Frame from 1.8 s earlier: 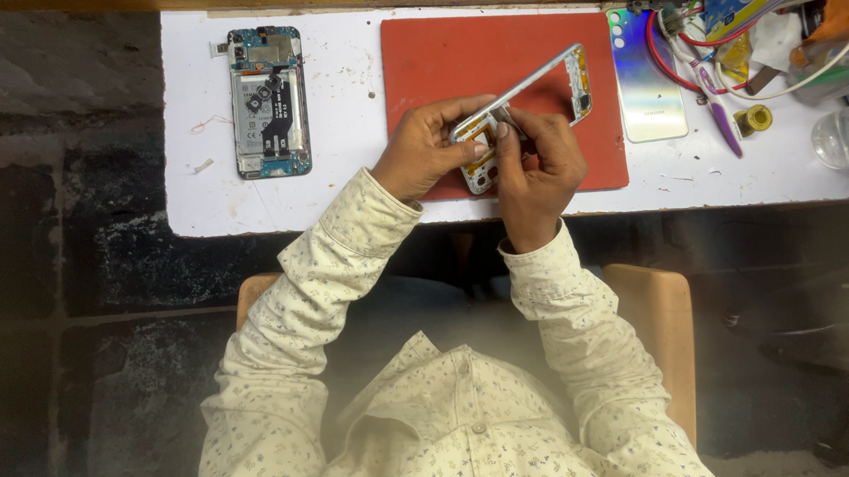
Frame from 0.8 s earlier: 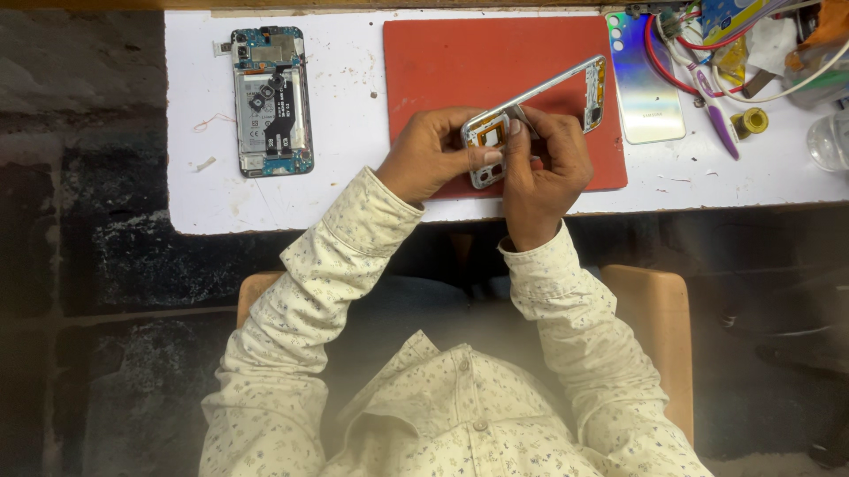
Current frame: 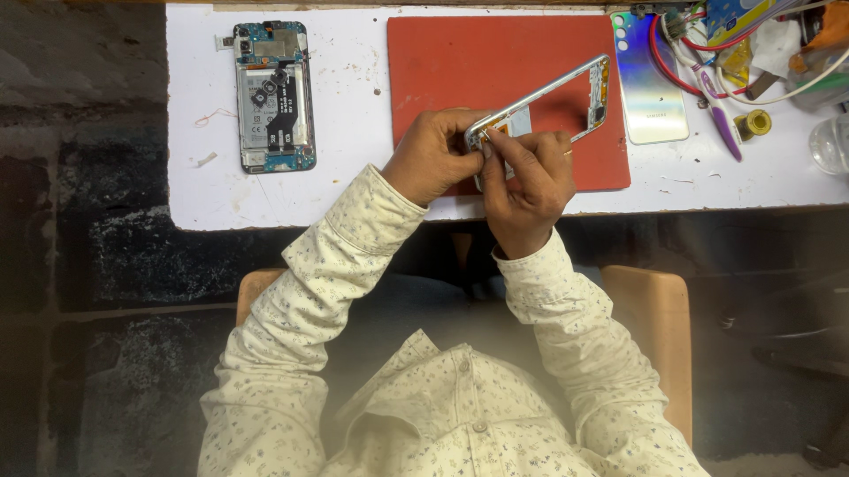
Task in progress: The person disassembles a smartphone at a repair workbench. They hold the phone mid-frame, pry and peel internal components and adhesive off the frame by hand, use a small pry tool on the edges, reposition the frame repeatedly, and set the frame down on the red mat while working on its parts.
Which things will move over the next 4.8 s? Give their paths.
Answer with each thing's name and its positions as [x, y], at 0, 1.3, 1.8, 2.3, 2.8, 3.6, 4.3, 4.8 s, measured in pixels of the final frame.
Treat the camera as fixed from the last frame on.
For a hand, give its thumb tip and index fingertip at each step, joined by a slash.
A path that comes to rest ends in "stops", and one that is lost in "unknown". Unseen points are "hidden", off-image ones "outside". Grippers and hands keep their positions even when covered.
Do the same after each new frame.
small flat metal pry blade: [486, 138] [495, 126] [504, 122] [496, 121] [503, 117] [485, 127] [488, 125] [512, 115]
left hand: [488, 154]/[503, 134] [495, 150]/[507, 125] [488, 140]/[501, 117] [489, 142]/[503, 118] [490, 143]/[503, 115] [487, 144]/[504, 119] stops
right hand: [489, 145]/[491, 130] [502, 135]/[505, 121] [505, 128]/[510, 116] [501, 130]/[505, 115] [505, 124]/[510, 111] [491, 133]/[494, 122] [493, 131]/[497, 122] [512, 120]/[516, 113]

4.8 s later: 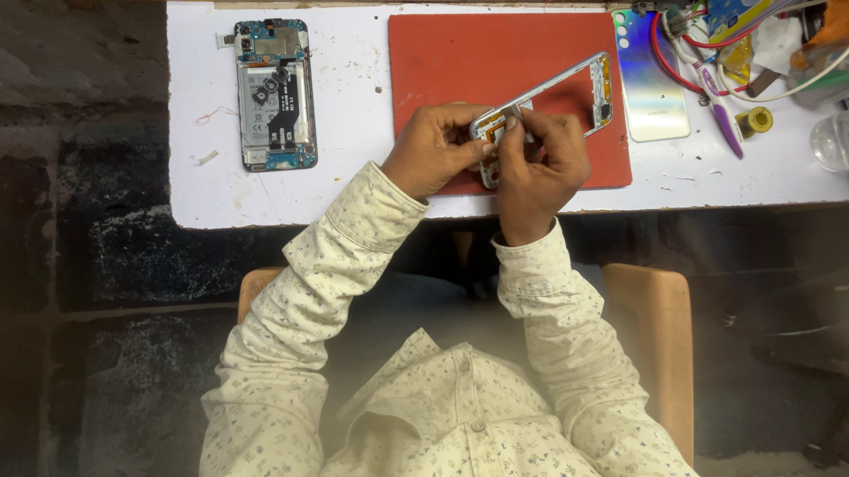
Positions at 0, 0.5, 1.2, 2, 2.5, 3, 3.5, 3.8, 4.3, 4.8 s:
silver phone mid-frame: [541, 117] [543, 115] [542, 113] [542, 113] [542, 115] [541, 116] [539, 119] [538, 122] [536, 125] [562, 88]
small flat metal pry blade: [513, 113] [487, 124] [496, 117] [498, 120] [509, 113] [504, 114] hidden hidden hidden [648, 95]
left hand: [492, 144]/[505, 121] [489, 140]/[504, 121] [489, 141]/[504, 119] [491, 141]/[504, 120] [491, 142]/[503, 117] [488, 143]/[502, 116] [482, 146]/[495, 115] [478, 143]/[490, 106] [467, 100]/[483, 96] [460, 100]/[468, 76]
right hand: [513, 118]/[517, 111] [492, 130]/[497, 120] [499, 123]/[504, 114] [501, 126]/[505, 113] [509, 118]/[513, 110] [507, 121]/[512, 111] [507, 127]/[513, 116] [517, 115]/[524, 104] [617, 101]/[619, 98] [649, 104]/[652, 96]

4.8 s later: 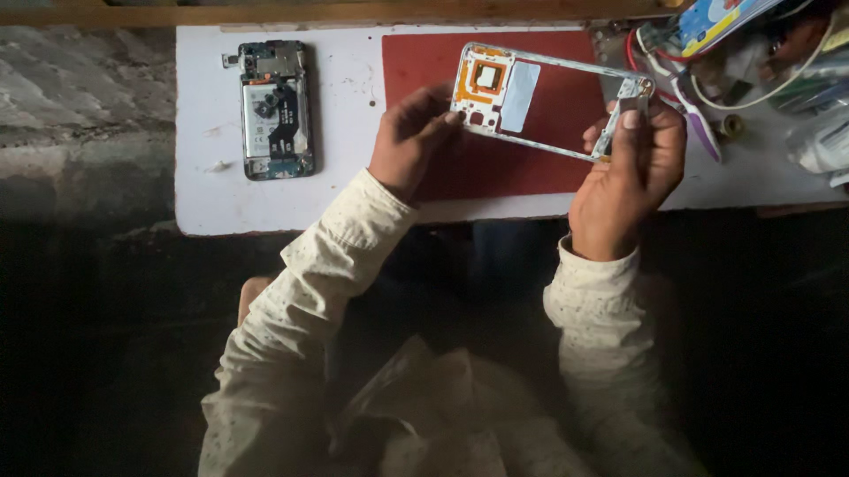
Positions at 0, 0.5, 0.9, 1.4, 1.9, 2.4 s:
silver phone mid-frame: [549, 102] [544, 100] [539, 91] [512, 89] [487, 99] [477, 107]
small flat metal pry blade: [629, 106] [627, 123] [626, 119] [581, 90] [580, 86] [564, 87]
left hand: [453, 115]/[461, 92] [448, 102]/[453, 75] [440, 101]/[442, 69] [438, 105]/[434, 92] [424, 113]/[413, 88] [423, 120]/[417, 108]
right hand: [631, 115]/[634, 107] [632, 130]/[640, 122] [627, 128]/[630, 113] [585, 98]/[587, 92] [573, 104]/[589, 80] [590, 153]/[588, 148]

